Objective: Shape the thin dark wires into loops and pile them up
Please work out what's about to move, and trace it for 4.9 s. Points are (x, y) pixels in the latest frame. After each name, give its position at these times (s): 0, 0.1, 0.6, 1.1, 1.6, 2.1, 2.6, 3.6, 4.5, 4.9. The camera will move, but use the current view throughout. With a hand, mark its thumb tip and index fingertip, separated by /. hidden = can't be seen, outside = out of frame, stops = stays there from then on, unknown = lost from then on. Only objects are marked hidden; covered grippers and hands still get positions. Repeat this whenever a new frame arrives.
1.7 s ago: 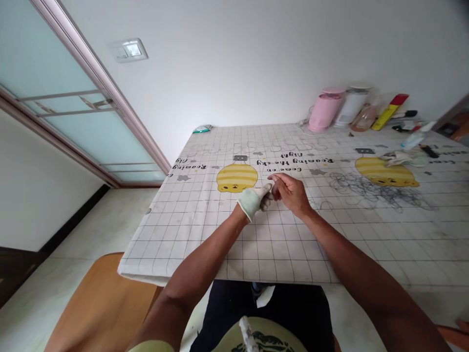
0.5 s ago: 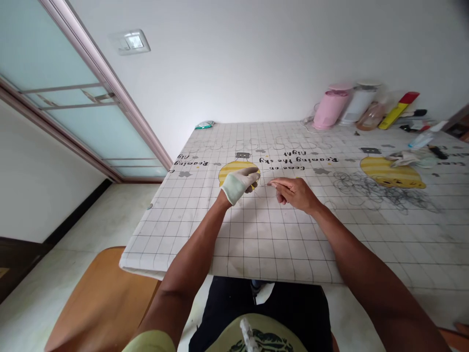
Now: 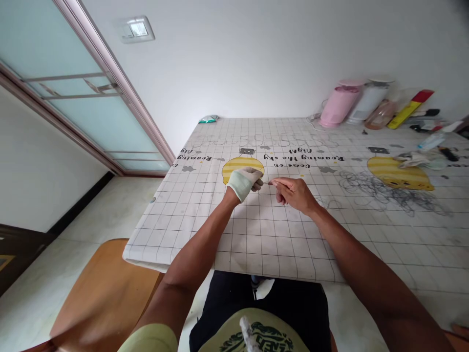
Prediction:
thin dark wire: (266, 181) (266, 182) (267, 175) (239, 161) (204, 150) (207, 147) hidden hidden hidden hidden
thin dark wire: hidden hidden hidden hidden hidden hidden (320, 203) (319, 204) (358, 186) (327, 200)
left hand: (263, 174)/(262, 178) (263, 174)/(263, 178) (252, 163)/(254, 172) (238, 184)/(237, 192) (248, 190)/(249, 196) (249, 190)/(250, 194) (243, 184)/(243, 191) (241, 184)/(241, 193) (249, 184)/(248, 191) (315, 205)/(304, 185)
right hand: (274, 183)/(268, 187) (273, 184)/(268, 188) (281, 176)/(275, 179) (246, 159)/(247, 164) (207, 148)/(208, 151) (207, 145)/(211, 149) (303, 157)/(305, 162) (309, 189)/(303, 185) (363, 175)/(369, 178) (347, 189)/(349, 190)

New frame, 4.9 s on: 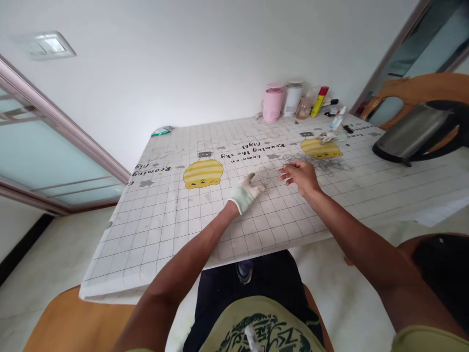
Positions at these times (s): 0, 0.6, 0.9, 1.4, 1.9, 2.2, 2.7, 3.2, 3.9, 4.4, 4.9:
thin dark wire: (273, 180) (265, 191) (267, 189) (263, 186) (246, 184) (231, 171) (224, 181) (230, 175) stops
left hand: (265, 186)/(256, 172) (262, 178)/(265, 185) (266, 181)/(265, 188) (237, 173)/(238, 172) (220, 161)/(223, 163) (215, 162)/(222, 171) (211, 165)/(215, 169) (224, 170)/(229, 174) stops
right hand: (283, 167)/(284, 168) (268, 179)/(271, 181) (268, 171)/(270, 173) (259, 160)/(261, 162) (235, 170)/(238, 174) (238, 171)/(239, 175) (228, 190)/(227, 189) (229, 168)/(228, 173) (233, 171)/(234, 174) (232, 174)/(234, 166) (235, 173)/(231, 173)

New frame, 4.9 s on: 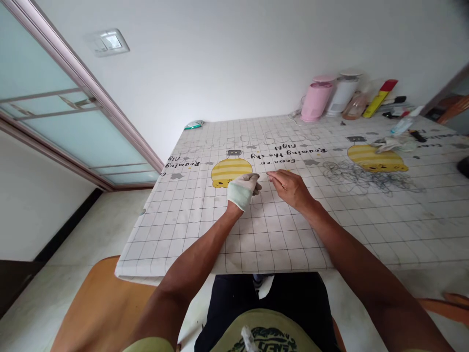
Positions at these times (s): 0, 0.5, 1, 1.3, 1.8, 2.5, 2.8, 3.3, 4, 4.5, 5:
thin dark wire: (265, 176) (265, 176) (265, 178) (285, 195) (276, 186) (295, 196) (289, 195) (267, 178) (260, 180) (258, 185) (260, 188)
left hand: (257, 176)/(262, 177) (259, 179)/(263, 173) (263, 183)/(267, 179) (256, 178)/(260, 173) (264, 179)/(269, 177) (270, 188)/(272, 188) (268, 186)/(272, 187) (258, 180)/(260, 181) (250, 169)/(253, 173) (254, 171)/(257, 174) (256, 174)/(259, 178)
right hand: (270, 179)/(265, 178) (268, 179)/(264, 177) (267, 177)/(263, 177) (271, 177)/(270, 160) (267, 171)/(264, 173) (284, 157)/(280, 161) (275, 168)/(274, 173) (273, 178)/(267, 179) (270, 184)/(264, 184) (263, 190)/(257, 192) (263, 195)/(257, 195)

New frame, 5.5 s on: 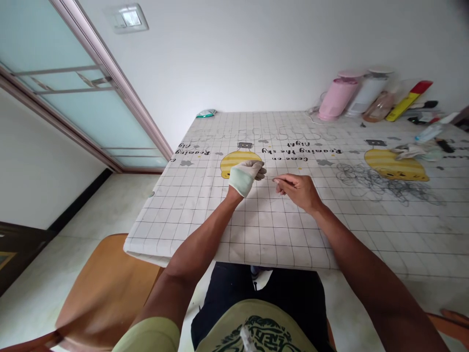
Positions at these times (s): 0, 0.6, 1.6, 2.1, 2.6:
thin dark wire: (270, 178) (276, 176) (256, 160) (224, 149) (218, 145)
left hand: (262, 163)/(265, 166) (270, 171)/(271, 178) (235, 172)/(236, 183) (245, 180)/(246, 187) (246, 181)/(246, 188)
right hand: (276, 181)/(273, 185) (280, 176)/(276, 181) (258, 158)/(260, 162) (223, 145)/(226, 147) (219, 144)/(220, 146)

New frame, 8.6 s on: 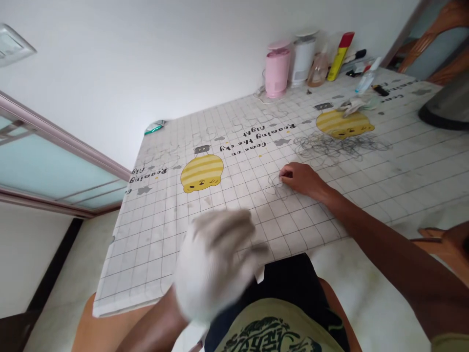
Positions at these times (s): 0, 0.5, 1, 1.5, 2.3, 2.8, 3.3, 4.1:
thin dark wire: (276, 184) (277, 186) (272, 180) (264, 179) (256, 171) (252, 170) (254, 164) (226, 171)
left hand: (260, 238)/(262, 222) (269, 187)/(268, 190) (260, 176)/(261, 179) (255, 172)/(257, 175) (246, 168)/(248, 172) (244, 171)/(248, 180) (231, 168)/(234, 171) (215, 166)/(218, 171)
right hand: (283, 177)/(282, 179) (283, 177)/(283, 178) (286, 164)/(284, 167) (266, 175)/(270, 167) (271, 167)/(267, 173) (253, 167)/(254, 178) (274, 163)/(274, 163) (229, 165)/(229, 171)

